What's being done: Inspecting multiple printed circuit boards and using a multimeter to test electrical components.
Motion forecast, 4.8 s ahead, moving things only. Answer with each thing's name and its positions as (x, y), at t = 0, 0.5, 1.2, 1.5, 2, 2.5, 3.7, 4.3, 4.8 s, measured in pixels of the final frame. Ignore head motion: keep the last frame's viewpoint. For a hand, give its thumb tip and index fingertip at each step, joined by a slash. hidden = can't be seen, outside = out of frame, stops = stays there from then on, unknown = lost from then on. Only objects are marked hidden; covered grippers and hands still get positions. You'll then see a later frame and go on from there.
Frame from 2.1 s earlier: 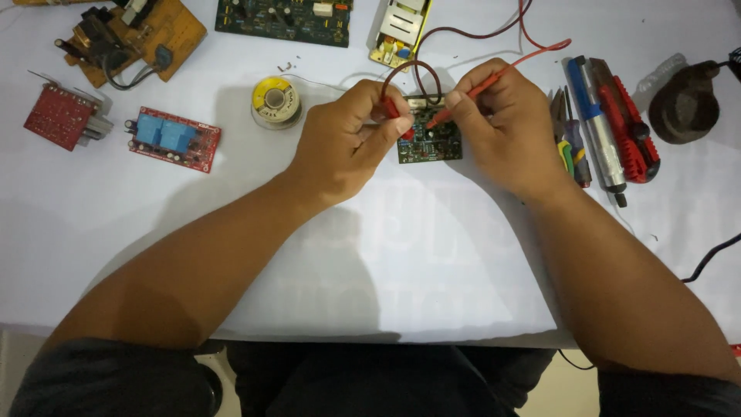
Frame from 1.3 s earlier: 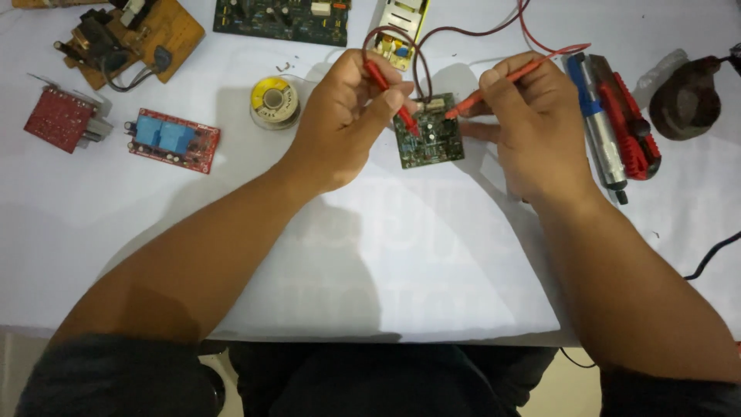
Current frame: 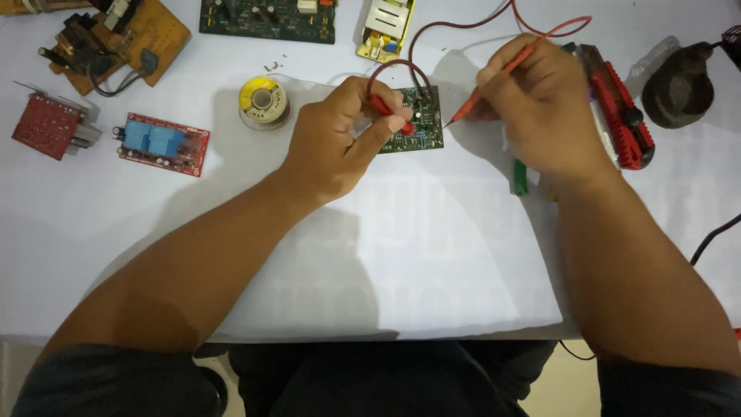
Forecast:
red test probe with bright red lead: (491, 83) (473, 95) (467, 97) (465, 99) stops
left hand: (396, 118)/(396, 107) (396, 113)/(392, 106) (395, 117)/(394, 110) (395, 115)/(393, 110) (397, 114)/(394, 109) (397, 116)/(396, 115) (398, 123)/(397, 119) (398, 122)/(401, 121) (402, 122)/(402, 122)
right hand: (485, 68)/(485, 82) (454, 94)/(462, 98) (444, 101)/(454, 107) (442, 102)/(454, 105) (443, 104)/(455, 106) (444, 105)/(457, 105) (445, 103)/(456, 108) (443, 108)/(456, 109) (442, 112)/(456, 111)

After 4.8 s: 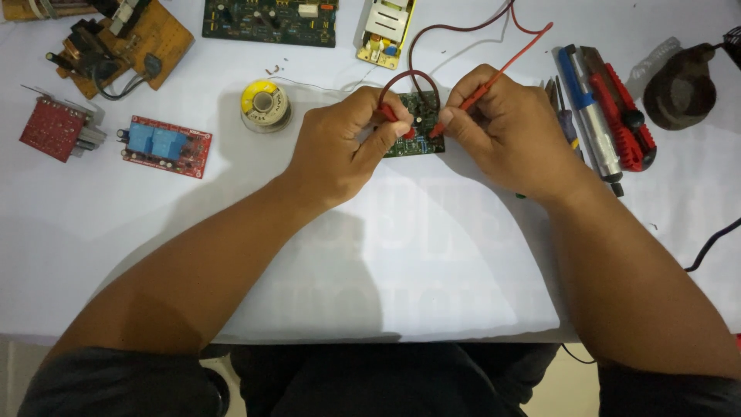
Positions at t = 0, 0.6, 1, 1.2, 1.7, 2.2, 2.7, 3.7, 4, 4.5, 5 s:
red test probe with dark red lead: (397, 122) (397, 120) (377, 99) (382, 105) (391, 116) stops
red test probe with bright red lead: (465, 105) (465, 105) (474, 91) (469, 97) (467, 100) stops
left hand: (402, 123)/(402, 123) (401, 123)/(402, 123) (389, 102)/(383, 95) (390, 105)/(387, 104) (396, 121)/(398, 115) (395, 120)/(397, 113) (396, 123)/(398, 116) stops
right hand: (442, 113)/(456, 112) (441, 112)/(453, 115) (454, 90)/(459, 99) (446, 99)/(457, 104) (444, 101)/(452, 107) (443, 105)/(454, 110) stops

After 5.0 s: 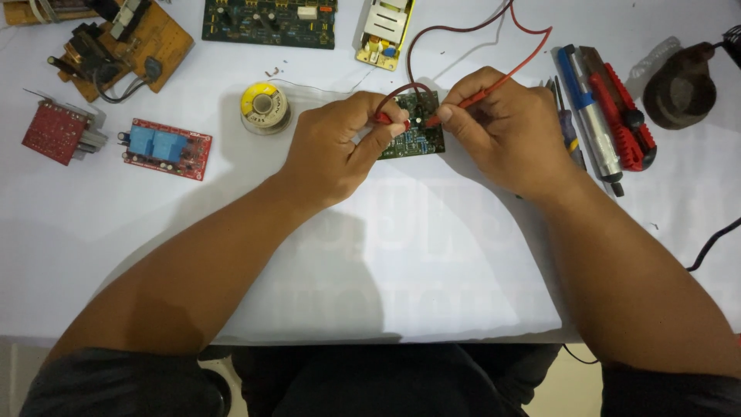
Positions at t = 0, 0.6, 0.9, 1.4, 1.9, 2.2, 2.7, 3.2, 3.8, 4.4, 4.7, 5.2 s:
small square green circuit board: (411, 124) (409, 129) (410, 129) (402, 133) (403, 151) (403, 151) (395, 153) (394, 149) (399, 127) stops
red test probe with dark red lead: (390, 120) (369, 101) (370, 98) (358, 103) (361, 83) (358, 119) (353, 106) (362, 116) (359, 96) (370, 115) stops
red test probe with bright red lead: (465, 103) (494, 72) (489, 75) (480, 77) (478, 86) (472, 99) (467, 98) (464, 98) (475, 83) (457, 107) stops
left hand: (395, 126)/(399, 120) (381, 100)/(373, 93) (375, 92)/(368, 90) (362, 95)/(355, 93) (361, 77)/(358, 71) (361, 110)/(361, 112) (354, 97)/(354, 92) (364, 106)/(365, 108) (361, 86)/(360, 81) (378, 118)/(376, 115) stops
right hand: (440, 108)/(452, 110) (492, 54)/(503, 79) (482, 59)/(489, 75) (470, 67)/(477, 78) (469, 74)/(475, 81) (460, 88)/(465, 100) (456, 85)/(465, 98) (458, 84)/(462, 94) (477, 60)/(477, 82) (437, 104)/(439, 116) (435, 112)/(434, 122) (436, 112)/(434, 121)

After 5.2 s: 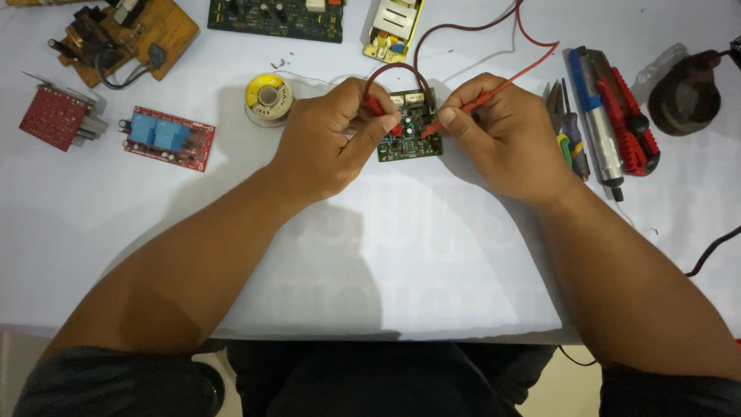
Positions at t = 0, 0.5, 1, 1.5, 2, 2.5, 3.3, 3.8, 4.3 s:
red test probe with dark red lead: (383, 115) (386, 117) (388, 121) (389, 122) (388, 123) (398, 127) (397, 135) stops
left hand: (392, 118)/(389, 115) (391, 120)/(390, 121) (395, 125)/(397, 122) (398, 127)/(398, 120) (393, 127)/(395, 126) (403, 134)/(404, 124) (402, 141)/(403, 134) stops
right hand: (445, 110)/(442, 120) (444, 110)/(445, 117) (443, 111)/(444, 121) (443, 113)/(446, 119) (461, 99)/(459, 110) (450, 108)/(454, 114) (447, 127)/(452, 125) stops

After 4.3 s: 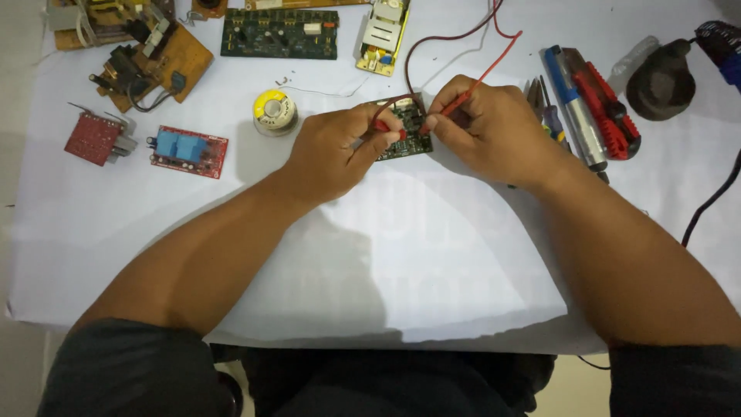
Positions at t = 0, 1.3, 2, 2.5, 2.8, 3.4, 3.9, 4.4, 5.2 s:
red test probe with dark red lead: (389, 130) (378, 129) (379, 129) (376, 129) (374, 128) (368, 111) (366, 112) (366, 109) (372, 113)
red test probe with bright red lead: (450, 108) (454, 104) (452, 106) (451, 108) (453, 107) (447, 114) (444, 114) (443, 120) (442, 120)
left hand: (393, 135)/(395, 127) (382, 130)/(383, 130) (382, 130)/(385, 130) (383, 131)/(382, 127) (381, 127)/(379, 124) (376, 110)/(370, 104) (373, 114)/(372, 107) (371, 110)/(370, 109) (377, 116)/(378, 114)
right hand: (431, 121)/(437, 120) (436, 115)/(436, 123) (434, 116)/(436, 127) (433, 118)/(434, 128) (434, 111)/(437, 120) (426, 121)/(429, 120) (423, 119)/(427, 121) (422, 127)/(425, 127) (420, 133)/(421, 127)

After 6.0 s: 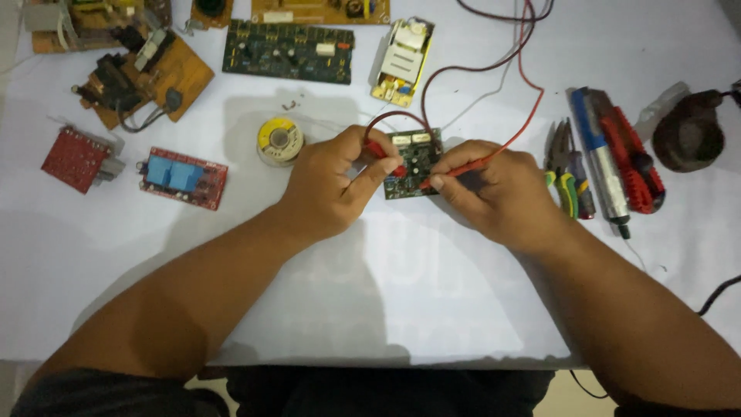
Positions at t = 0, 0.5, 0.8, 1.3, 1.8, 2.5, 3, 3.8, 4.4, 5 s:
small square green circuit board: (413, 163) (413, 163) (413, 163) (413, 163) (413, 163) (413, 163) (413, 163) (413, 163) (415, 160) (393, 179)
red test probe with dark red lead: (386, 159) (383, 155) (383, 155) (381, 155) (390, 178) (392, 178) (393, 180) (396, 182) (364, 124) (372, 126)
red test probe with bright red lead: (461, 170) (461, 169) (460, 167) (463, 165) (476, 162) (467, 164) (468, 164) (468, 164) (495, 127) (486, 136)
left hand: (393, 159)/(390, 153) (390, 156)/(391, 151) (392, 157)/(392, 151) (390, 158)/(389, 150) (401, 180)/(400, 174) (401, 178)/(399, 179) (401, 178)/(399, 179) (403, 182)/(403, 180) (361, 118)/(364, 115) (362, 117)/(367, 115)
right hand: (435, 178)/(438, 173) (434, 176)/(434, 175) (435, 175)/(435, 175) (440, 170)/(441, 166) (451, 166)/(456, 167) (447, 167)/(449, 171) (449, 168)/(450, 172) (450, 166)/(451, 170) (490, 115)/(487, 130) (495, 125)/(482, 141)

